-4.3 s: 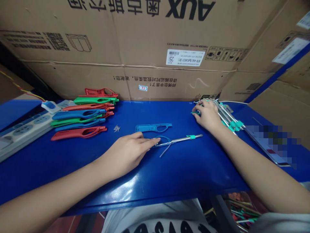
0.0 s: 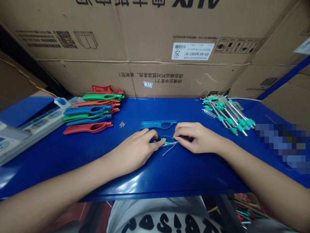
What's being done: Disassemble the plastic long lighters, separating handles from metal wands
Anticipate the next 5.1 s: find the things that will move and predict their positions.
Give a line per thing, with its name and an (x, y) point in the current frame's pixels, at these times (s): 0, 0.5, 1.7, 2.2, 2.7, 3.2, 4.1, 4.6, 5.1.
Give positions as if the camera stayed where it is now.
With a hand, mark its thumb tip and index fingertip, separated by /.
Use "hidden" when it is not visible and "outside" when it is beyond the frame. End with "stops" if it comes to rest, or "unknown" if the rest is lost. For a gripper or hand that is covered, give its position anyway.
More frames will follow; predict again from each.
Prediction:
right hand: (176, 139)/(175, 143) (181, 142)/(181, 139) (190, 139)/(188, 147) (175, 139)/(182, 141) (174, 140)/(178, 140) (177, 144)/(174, 144) (175, 144)/(174, 143) (175, 145)/(175, 143) (177, 144)/(173, 145)

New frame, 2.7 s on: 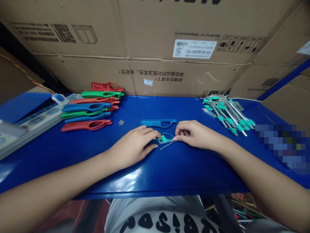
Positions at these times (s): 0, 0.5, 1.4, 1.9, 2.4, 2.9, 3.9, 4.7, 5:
right hand: (173, 139)/(177, 139) (177, 143)/(174, 144) (174, 143)/(173, 142) (175, 144)/(174, 142) (177, 144)/(172, 144) (177, 144)/(172, 144) (177, 144)/(174, 145) (176, 149)/(172, 145) (176, 149)/(170, 144)

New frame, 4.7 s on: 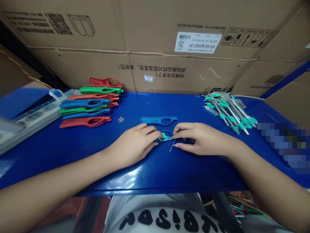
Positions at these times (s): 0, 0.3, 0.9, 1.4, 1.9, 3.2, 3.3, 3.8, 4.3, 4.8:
clear lighter fuel tank: hidden hidden hidden (185, 115) (162, 128) (156, 133) stops
left hand: (158, 142)/(163, 138) (156, 142)/(167, 139) (154, 143)/(167, 138) (161, 140)/(167, 123) (162, 134)/(165, 125) (164, 136)/(164, 134) (164, 136)/(165, 135) stops
right hand: (177, 146)/(172, 143) (176, 147)/(171, 142) (208, 111)/(209, 110) (176, 119)/(182, 117) (172, 130)/(170, 119) (168, 141)/(166, 145) (168, 140)/(167, 144) (170, 134)/(169, 137) stops

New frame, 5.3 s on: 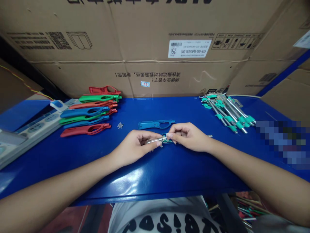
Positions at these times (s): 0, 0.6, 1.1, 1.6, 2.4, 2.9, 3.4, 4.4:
left hand: (162, 145)/(165, 141) (163, 145)/(166, 141) (163, 144)/(164, 138) (164, 143)/(165, 141) (165, 144)/(165, 142) (154, 145)/(154, 143) (154, 144)/(157, 142) (152, 145)/(154, 142)
right hand: (166, 137)/(170, 140) (166, 139)/(171, 142) (164, 138)/(171, 138) (164, 138)/(171, 137) (163, 139)/(170, 139) (169, 125)/(170, 135) (169, 127)/(169, 135) (168, 128)/(169, 136)

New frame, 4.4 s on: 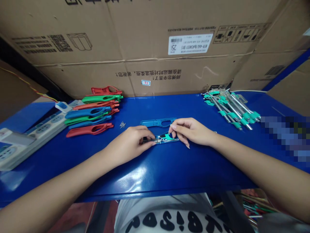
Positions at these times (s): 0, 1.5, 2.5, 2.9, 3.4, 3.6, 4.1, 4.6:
left hand: (154, 143)/(156, 141) (154, 142)/(158, 142) (156, 144)/(162, 143) (156, 143)/(159, 141) (155, 144)/(159, 140) (155, 143)/(164, 141) (154, 144)/(167, 141) (153, 144)/(167, 142)
right hand: (169, 126)/(171, 134) (169, 136)/(163, 137) (175, 142)/(174, 141) (181, 142)/(177, 138) (179, 142)/(180, 137) (177, 140)/(180, 137) stops

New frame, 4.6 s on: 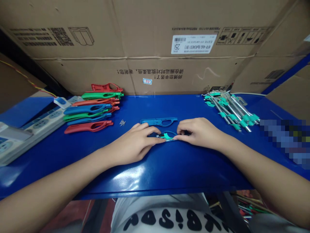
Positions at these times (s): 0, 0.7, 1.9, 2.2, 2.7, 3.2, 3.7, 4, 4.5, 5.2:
blue handle cover half: (159, 121) (161, 121) (163, 133) (163, 134) (162, 135) (161, 135) (160, 131) (162, 126) (162, 128) (158, 133)
blue lighter body with metal wand: (167, 138) (167, 137) (166, 138) (165, 139) (165, 139) (165, 139) (164, 133) (166, 128) (167, 130) (164, 135)
left hand: (153, 143)/(168, 142) (154, 142)/(167, 141) (158, 141)/(161, 132) (157, 142)/(160, 132) (154, 142)/(158, 134) (154, 143)/(157, 135) (155, 137)/(158, 129) (156, 131)/(153, 131) (158, 133)/(153, 132) (162, 140)/(163, 130)
right hand: (174, 139)/(181, 136) (179, 126)/(171, 125) (172, 139)/(167, 129) (171, 140)/(169, 132) (171, 141)/(170, 132) (170, 142)/(171, 134) (173, 133)/(173, 129) (175, 126)/(176, 126) (173, 133)/(176, 129) (173, 139)/(163, 130)

